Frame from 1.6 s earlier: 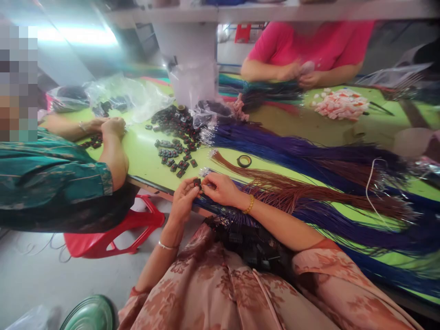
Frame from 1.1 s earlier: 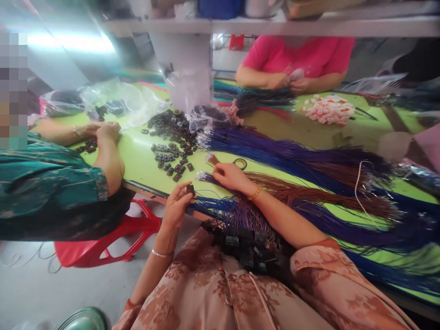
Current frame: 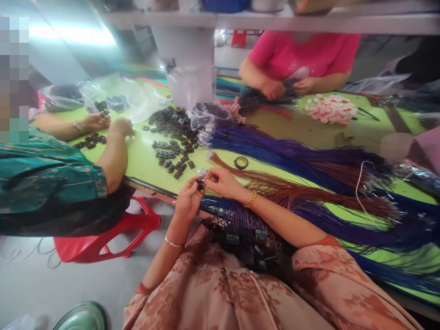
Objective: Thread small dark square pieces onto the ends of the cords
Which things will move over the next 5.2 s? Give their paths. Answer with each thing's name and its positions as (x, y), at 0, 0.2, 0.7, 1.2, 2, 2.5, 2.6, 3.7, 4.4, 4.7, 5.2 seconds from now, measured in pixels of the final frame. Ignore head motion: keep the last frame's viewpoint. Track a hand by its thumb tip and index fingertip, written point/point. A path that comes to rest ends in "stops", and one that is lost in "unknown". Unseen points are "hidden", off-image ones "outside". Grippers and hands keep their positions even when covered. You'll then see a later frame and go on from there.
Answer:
left hand: (199, 182)/(199, 178) (200, 183)/(199, 179) (201, 183)/(201, 180) (204, 182)/(203, 182) (203, 182)/(202, 180) (203, 183)/(201, 181) (203, 183)/(201, 181) (205, 184)/(203, 180) (210, 189)/(207, 184) (265, 244)/(274, 236) (181, 175)/(180, 174)
right hand: (206, 182)/(207, 184) (209, 187)/(209, 188) (209, 188)/(209, 189) (208, 188)/(208, 189) (220, 169)/(221, 169) (208, 167)/(208, 169) (207, 170)/(207, 172) (210, 183)/(213, 187) (213, 177)/(214, 182) (203, 193)/(204, 194) (204, 194)/(203, 192)

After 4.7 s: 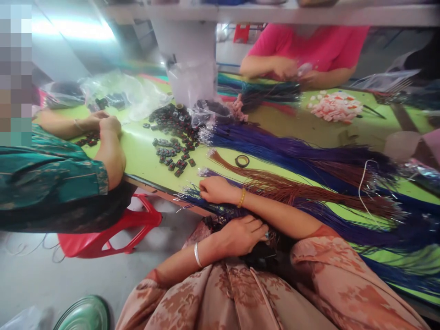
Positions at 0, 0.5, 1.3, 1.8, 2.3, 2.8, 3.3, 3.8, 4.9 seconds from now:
small black square connector: hidden (177, 170) (190, 181) (193, 184) (196, 186) (194, 185) (196, 186) (198, 184) (204, 183)
thin blue cord: hidden hidden (196, 182) (199, 186) (200, 188) (207, 192) (210, 186) (211, 185) hidden
left hand: (265, 242)/(274, 234) (181, 173)/(180, 172) (188, 181)/(187, 175) (192, 183)/(192, 177) (195, 184)/(193, 179) (194, 184)/(192, 179) (196, 185)/(195, 179) (198, 184)/(196, 179) (205, 184)/(201, 178)
right hand: (203, 191)/(205, 192) (204, 192)/(203, 190) (198, 183)/(200, 186) (202, 186)/(202, 189) (200, 188)/(200, 190) (208, 173)/(208, 177) (218, 173)/(219, 173) (216, 172)/(216, 173) (209, 186)/(211, 188)

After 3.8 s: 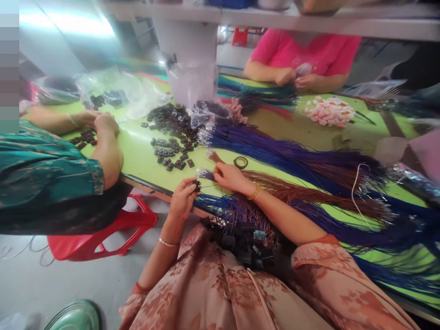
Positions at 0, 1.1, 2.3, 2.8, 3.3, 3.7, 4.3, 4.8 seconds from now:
small black square connector: (197, 185) (203, 184) (204, 182) (204, 182) (205, 182) (206, 183) hidden hidden
left hand: (197, 185)/(196, 180) (204, 185)/(201, 179) (204, 182)/(201, 178) (204, 182)/(202, 177) (206, 183)/(203, 178) (207, 184)/(204, 178) (266, 246)/(275, 240) (181, 173)/(184, 166)
right hand: (215, 173)/(215, 174) (208, 187)/(210, 189) (208, 162)/(207, 165) (212, 182)/(213, 184) (209, 183)/(212, 185) (211, 184)/(211, 187) (205, 189)/(206, 191) (202, 193)/(203, 193)

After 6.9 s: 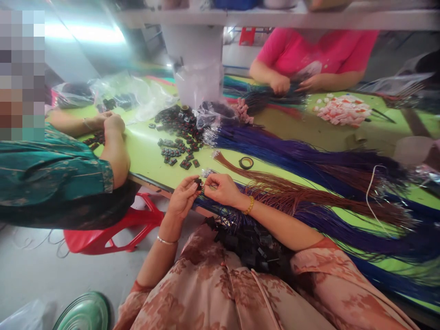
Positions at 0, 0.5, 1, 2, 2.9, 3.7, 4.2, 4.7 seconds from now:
small black square connector: (199, 183) (202, 186) (200, 185) (205, 182) (209, 181) stops
thin blue cord: (205, 185) (206, 188) (214, 185) hidden hidden hidden hidden hidden
left hand: (199, 185)/(198, 177) (203, 187)/(200, 181) (200, 186)/(199, 180) (204, 182)/(204, 177) (209, 182)/(206, 177) stops
right hand: (206, 188)/(207, 190) (206, 190)/(208, 193) (222, 173)/(222, 175) (212, 185)/(214, 187) (213, 184)/(214, 187) (217, 161)/(217, 161) (213, 172)/(214, 174) (217, 181)/(217, 182)

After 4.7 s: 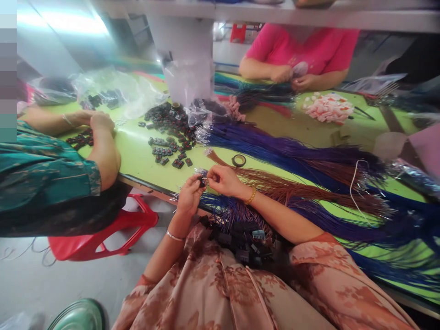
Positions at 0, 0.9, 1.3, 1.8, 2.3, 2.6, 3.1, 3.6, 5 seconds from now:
left hand: (201, 181)/(200, 176) (202, 181)/(201, 177) (204, 182)/(202, 177) (206, 184)/(204, 179) (250, 232)/(258, 221) (178, 166)/(184, 161) (175, 175)/(182, 171) (176, 171)/(179, 171) (194, 178)/(194, 176)
right hand: (210, 180)/(210, 181) (209, 181)/(209, 182) (208, 182)/(208, 183) (210, 178)/(210, 181) (200, 191)/(200, 192) (200, 188)/(199, 188) (196, 178)/(196, 179) (198, 177)/(199, 178) (199, 185)/(199, 186)

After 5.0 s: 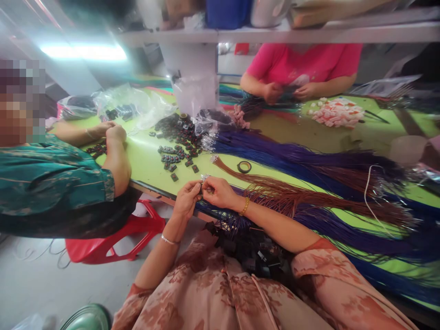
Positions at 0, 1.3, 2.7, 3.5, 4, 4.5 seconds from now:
small black square connector: (201, 187) (206, 188) (208, 186) stops
left hand: (200, 184)/(200, 182) (205, 184)/(205, 182) stops
right hand: (205, 191)/(205, 192) (218, 176)/(217, 177) (212, 188)/(212, 191) (224, 164)/(225, 165) (210, 165)/(210, 167) (216, 185)/(217, 187)

